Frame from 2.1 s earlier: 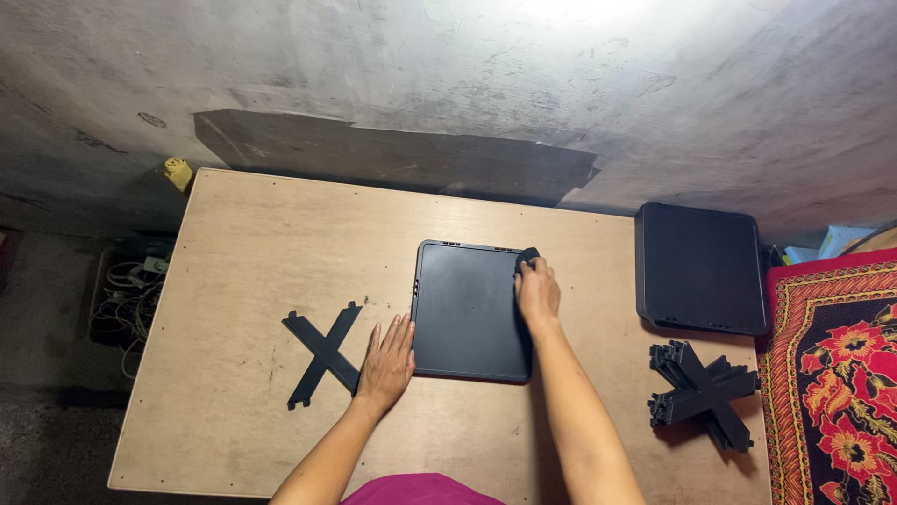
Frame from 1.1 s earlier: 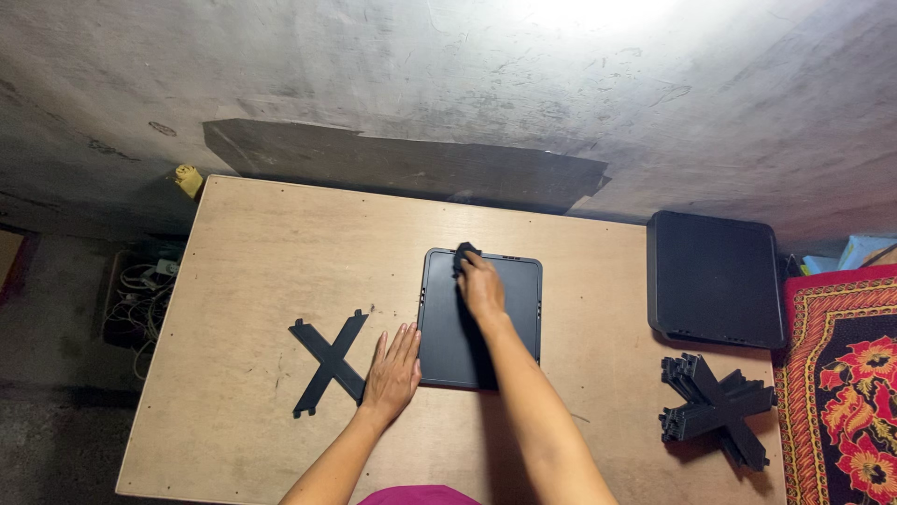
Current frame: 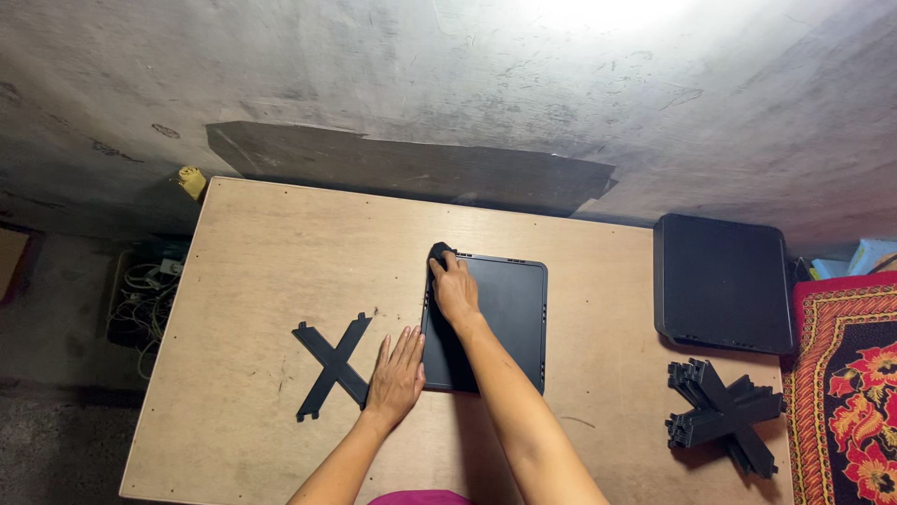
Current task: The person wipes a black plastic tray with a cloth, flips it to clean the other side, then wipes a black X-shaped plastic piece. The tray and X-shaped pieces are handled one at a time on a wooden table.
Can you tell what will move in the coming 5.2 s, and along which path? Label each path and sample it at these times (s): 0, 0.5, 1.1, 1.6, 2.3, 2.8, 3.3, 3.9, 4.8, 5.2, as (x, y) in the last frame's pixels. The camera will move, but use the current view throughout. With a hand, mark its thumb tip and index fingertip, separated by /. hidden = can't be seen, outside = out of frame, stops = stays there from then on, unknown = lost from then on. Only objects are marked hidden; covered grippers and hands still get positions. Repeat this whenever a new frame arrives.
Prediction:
small black cloth: (440, 255) (541, 267) (458, 254) (500, 262) (456, 269) (480, 282) (523, 283) (447, 296) (457, 298) (457, 319)
left hand: (419, 367)/(419, 334) (418, 366)/(419, 332) (419, 365)/(419, 331) (417, 366)/(417, 332) (418, 365)/(418, 333) (418, 364)/(418, 332) (418, 364)/(418, 332) (418, 366)/(417, 334) (419, 371)/(415, 340) (418, 386)/(416, 354)
right hand: (439, 279)/(432, 259) (526, 282)/(529, 272) (450, 274)/(450, 258) (494, 285)/(495, 267) (456, 283)/(457, 271) (475, 299)/(478, 288) (520, 289)/(523, 282) (442, 317)/(440, 299) (454, 319)/(453, 304) (453, 344)/(451, 325)

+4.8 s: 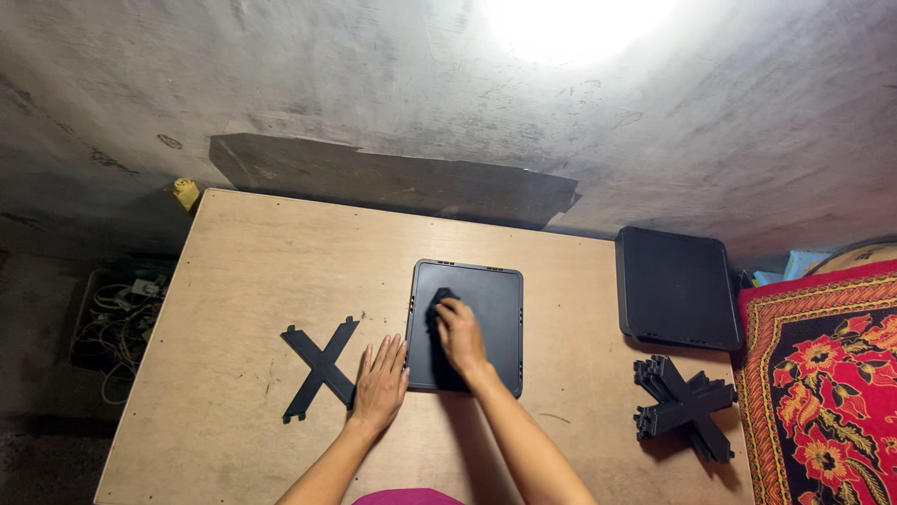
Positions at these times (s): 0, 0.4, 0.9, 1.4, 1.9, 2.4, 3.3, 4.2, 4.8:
small black cloth: (443, 300) (443, 320) (514, 325) (418, 331) (505, 342) (464, 345) (481, 340) (516, 351) (416, 362)
left hand: (407, 371)/(403, 341) (407, 385)/(404, 354) (405, 387)/(403, 356) (404, 398)/(404, 369) (404, 398)/(405, 372) (404, 400)/(401, 372) (405, 400)/(403, 377) stops
right hand: (441, 320)/(439, 306) (440, 345)/(438, 326) (507, 338)/(512, 325) (415, 354)/(416, 335) (498, 359)/(503, 346) (457, 358)/(457, 347) (478, 354)/(476, 341) (510, 362)/(511, 351) (417, 381)/(412, 366)

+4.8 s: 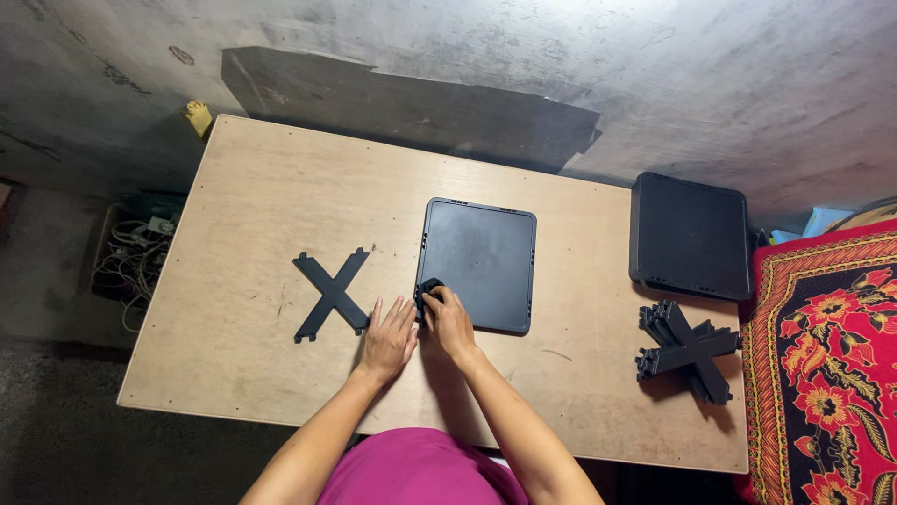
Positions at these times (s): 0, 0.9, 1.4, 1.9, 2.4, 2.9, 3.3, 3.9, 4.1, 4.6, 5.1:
black square plastic tray: (476, 265) (476, 265) (481, 265) (479, 250) (494, 207) (474, 234) (467, 257) stops
small black cloth: (428, 293) (555, 287) (573, 287) (573, 287) (573, 287) (573, 287) (573, 287) (557, 284) (550, 273) (493, 298) (502, 241)
left hand: (414, 332)/(413, 308) (421, 323)/(422, 304) (433, 258)/(414, 234) (440, 234)/(411, 221) (409, 187)/(414, 177) (399, 234)/(404, 228) (418, 261)/(402, 261) (455, 281)/(434, 258) (449, 279)/(433, 256) (439, 277)/(426, 247) (436, 276)/(428, 248)
right hand: (428, 310)/(424, 295) (550, 299)/(552, 288) (539, 261)/(548, 245) (532, 237)/(547, 235) (589, 230)/(564, 221) (551, 268)/(542, 254) (527, 292)/(522, 289) (554, 296)/(559, 279) (551, 280)/(553, 267) (503, 318)/(493, 287) (513, 251)/(503, 239)

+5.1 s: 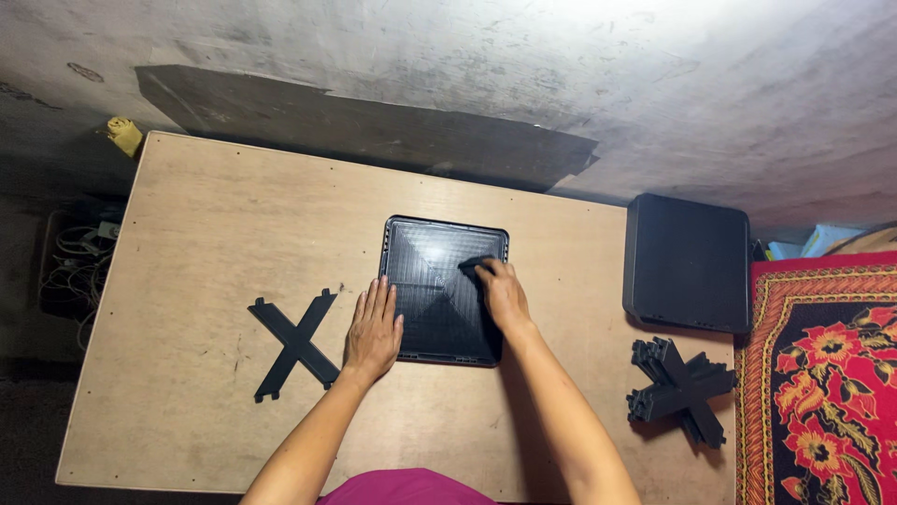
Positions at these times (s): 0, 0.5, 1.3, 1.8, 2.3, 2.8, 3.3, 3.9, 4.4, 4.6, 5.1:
small black cloth: (475, 269) (477, 242) (453, 309) (463, 238) (433, 314) (431, 293) (439, 239) (415, 351) (421, 253) (426, 235) (403, 338)
left hand: (401, 317)/(391, 285) (401, 317)/(389, 284) (399, 316)/(389, 284) (398, 317)/(389, 284) (396, 316)/(387, 282) (396, 318)/(387, 284) (393, 317)/(384, 284) (383, 309)/(376, 278) stops
right hand: (487, 280)/(476, 267) (488, 248)/(480, 236) (470, 320)/(456, 305) (474, 241)/(465, 229) (451, 327)/(438, 309) (444, 306)/(432, 290) (450, 249)/(442, 232) (432, 356)/(416, 338) (439, 263)/(427, 251) (440, 237)/(433, 228) (418, 343)/(406, 329)

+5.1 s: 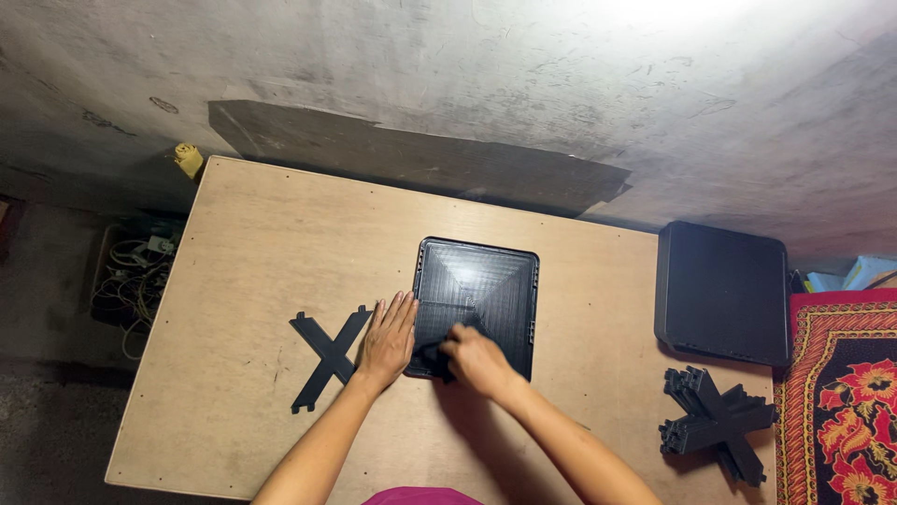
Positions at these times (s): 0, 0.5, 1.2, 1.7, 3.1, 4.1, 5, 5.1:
small black cloth: (439, 358) (434, 322) (439, 287) (425, 362) (425, 364) (427, 274) (434, 258) (432, 251)
left hand: (412, 330)/(415, 299) (412, 331)/(413, 298) (412, 330)/(410, 299) (408, 332)/(407, 304) (403, 340)/(405, 312) stops
right hand: (453, 363)/(442, 349) (451, 326)/(441, 313) (457, 286)/(444, 274) (439, 371)/(429, 349) (432, 366)/(419, 355) (440, 283)/(430, 265) (442, 270)/(431, 248) (442, 266)/(432, 243)

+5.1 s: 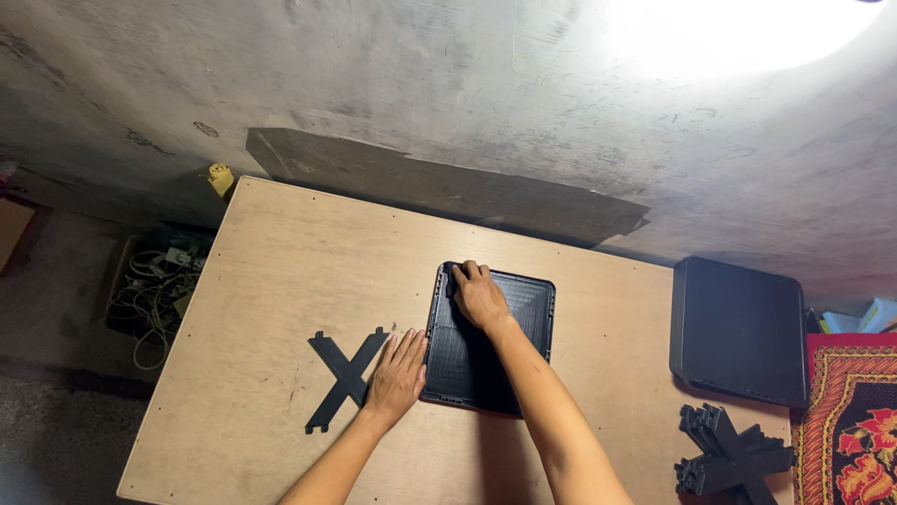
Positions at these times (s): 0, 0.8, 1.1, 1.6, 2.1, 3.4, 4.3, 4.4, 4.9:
small black cloth: (454, 278) (444, 380) (451, 328) (461, 280) (456, 381) (474, 370) (489, 281) (488, 284) (487, 387)
right hand: (463, 293)/(455, 270) (461, 391)/(445, 372) (466, 338)/(451, 320) (476, 287)/(464, 268) (475, 396)/(458, 371) (494, 383)/(481, 359) (505, 289)/(494, 270) (504, 295)/(494, 276) (498, 394)/(489, 378)

